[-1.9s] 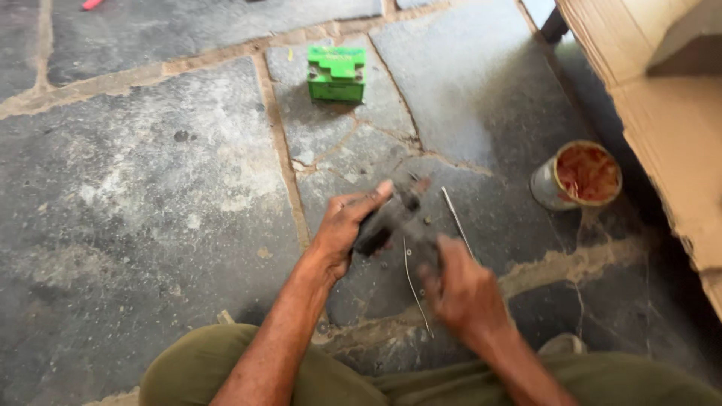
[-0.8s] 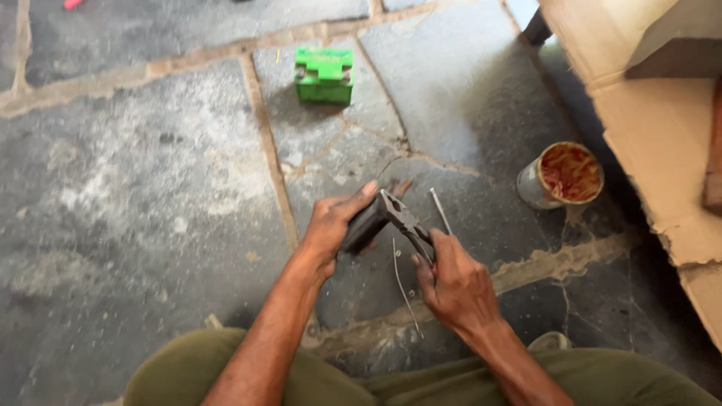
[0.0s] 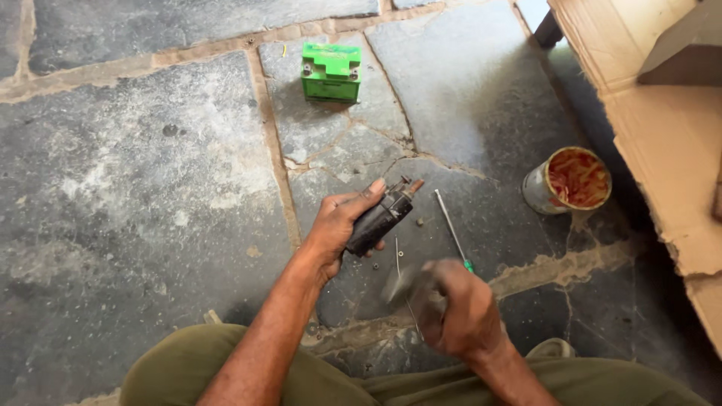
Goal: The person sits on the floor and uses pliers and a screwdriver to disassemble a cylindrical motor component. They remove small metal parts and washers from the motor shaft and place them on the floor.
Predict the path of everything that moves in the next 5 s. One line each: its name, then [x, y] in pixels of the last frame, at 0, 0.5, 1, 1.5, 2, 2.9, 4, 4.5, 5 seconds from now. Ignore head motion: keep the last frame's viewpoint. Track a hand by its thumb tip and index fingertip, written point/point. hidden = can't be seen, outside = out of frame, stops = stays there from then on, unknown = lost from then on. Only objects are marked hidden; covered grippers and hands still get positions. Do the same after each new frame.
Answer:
black cylindrical motor solenoid: [380, 220] [377, 218] [380, 216] [379, 217] [376, 221] [378, 218] [369, 198] [376, 215] [378, 218]
combination pliers with one red grip: [406, 288] [434, 209] [399, 295] [392, 262] [406, 227] [387, 305] [379, 297] [385, 314] [385, 314]
left hand: [375, 184]/[383, 214] [373, 181]/[384, 209] [372, 182]/[382, 211] [375, 182]/[383, 213] [374, 183]/[383, 215] [369, 183]/[380, 215] [396, 208]/[365, 174] [397, 241]/[380, 200] [403, 231]/[381, 197]
right hand: [417, 289]/[438, 254] [436, 257]/[450, 240] [409, 275]/[425, 252] [404, 284]/[424, 254] [414, 274]/[431, 250] [403, 284]/[424, 255] [397, 319]/[410, 298] [425, 255]/[433, 247] [413, 287]/[428, 287]

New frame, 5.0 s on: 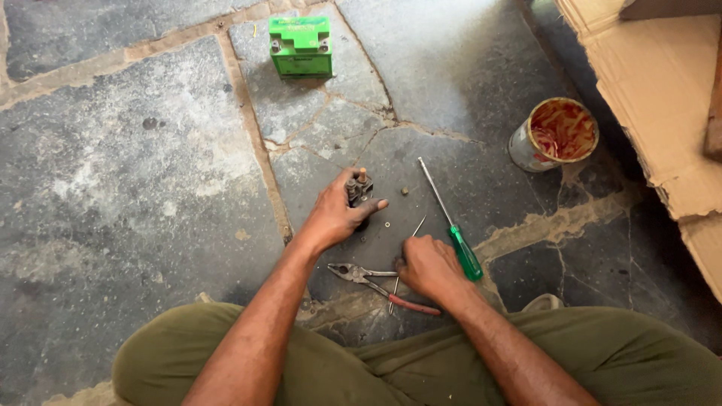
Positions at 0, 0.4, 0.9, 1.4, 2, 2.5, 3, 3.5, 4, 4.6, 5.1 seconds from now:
black cylindrical motor solenoid: [360, 195] [361, 202] [362, 205] [369, 209] [375, 216] [373, 212] [368, 209] stops
green-handled screwdriver: [451, 226] [438, 233] [428, 258] [392, 282] [383, 274] [380, 292] [409, 297] [414, 285] [404, 282] [406, 285] [401, 275]
left hand: [384, 205]/[362, 175] [388, 212]/[362, 174] [389, 214]/[356, 175] [385, 224]/[369, 197] [392, 231]/[375, 207] [386, 223]/[373, 202] [385, 225]/[367, 198] [377, 223]/[363, 199] [378, 224]/[362, 200] [378, 220]/[357, 198] [379, 217]/[359, 197]
right hand: [401, 261]/[416, 260] [448, 262]/[461, 234] [442, 286]/[442, 250] [418, 322]/[405, 277] [414, 310]/[401, 286] [380, 331]/[384, 296] [418, 330]/[419, 285] [426, 309]/[418, 277] [421, 321]/[411, 281] [421, 313]/[412, 277] [415, 313]/[408, 276]

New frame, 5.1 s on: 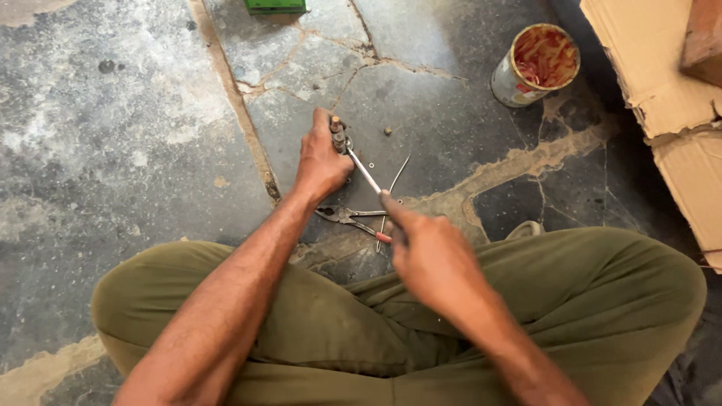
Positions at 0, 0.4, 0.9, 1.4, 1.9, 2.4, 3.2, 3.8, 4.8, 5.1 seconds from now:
black cylindrical motor solenoid: [340, 139] [337, 141] [335, 137] [341, 144] [368, 146] [367, 146] [366, 151] [339, 133] stops
green-handled screwdriver: [379, 193] [373, 198] [368, 194] [425, 141] [381, 134] [377, 139] [373, 137] [380, 146] [384, 167] [380, 169]
left hand: [355, 148]/[333, 127] [353, 148]/[328, 127] [356, 153]/[327, 128] [356, 169]/[348, 135] [367, 167]/[366, 136] [365, 170]/[367, 137] [362, 172]/[364, 142] [344, 155]/[348, 121] [351, 150]/[337, 124] [354, 147]/[338, 124]
right hand: [394, 230]/[387, 197] [384, 240]/[380, 199] [382, 249]/[379, 201] [403, 157]/[412, 146] [373, 153]/[383, 133] [373, 156]/[380, 144] [381, 158]/[383, 148] [391, 164]/[390, 139] [417, 205]/[394, 167] [413, 208]/[387, 169]

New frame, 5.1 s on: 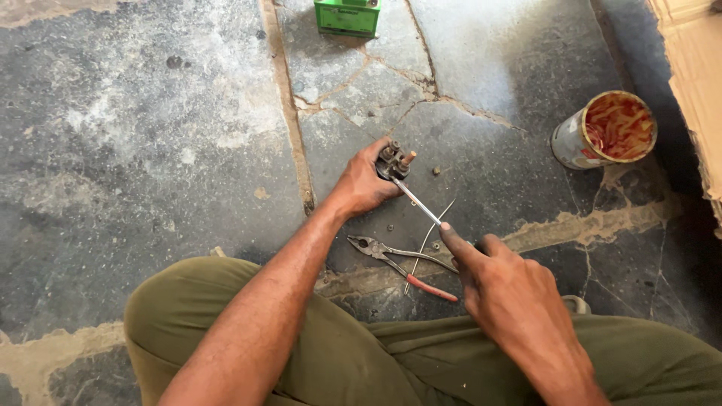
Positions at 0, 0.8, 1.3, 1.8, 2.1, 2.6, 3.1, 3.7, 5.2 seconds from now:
black cylindrical motor solenoid: [390, 165] [395, 161] [401, 172] [384, 193] [386, 187] [372, 178] hidden hidden [391, 188]
green-handled screwdriver: [438, 221] [435, 225] [465, 232] [479, 212] [497, 195] [479, 209] [478, 207] [499, 216] [501, 214]
left hand: [407, 183]/[394, 155] [409, 181]/[395, 144] [397, 192]/[386, 158] [392, 216]/[403, 168] [396, 206]/[405, 165] [391, 193]/[394, 160] [491, 237]/[486, 245] [491, 241]/[482, 247] [393, 177]/[402, 157]
right hand: [467, 270]/[445, 222] [454, 275]/[440, 226] [480, 253]/[487, 220] [503, 207]/[546, 180] [529, 189]/[563, 179] [505, 246]/[510, 231] [487, 244]/[487, 241] [499, 263]/[496, 258] outside

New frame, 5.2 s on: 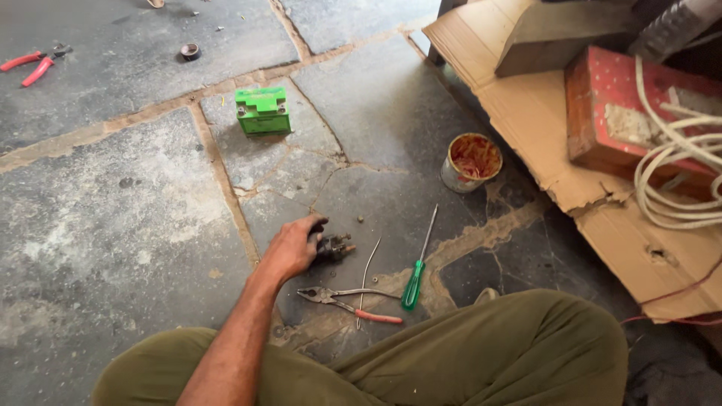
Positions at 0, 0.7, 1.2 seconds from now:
combination pliers with one red grip: [342, 300] [342, 300] [344, 281]
left hand: [319, 235]/[323, 219] [323, 206]/[326, 204] [328, 206]/[328, 206]
right hand: [549, 277]/[547, 263] [343, 260]/[355, 222] [365, 297]/[371, 279]

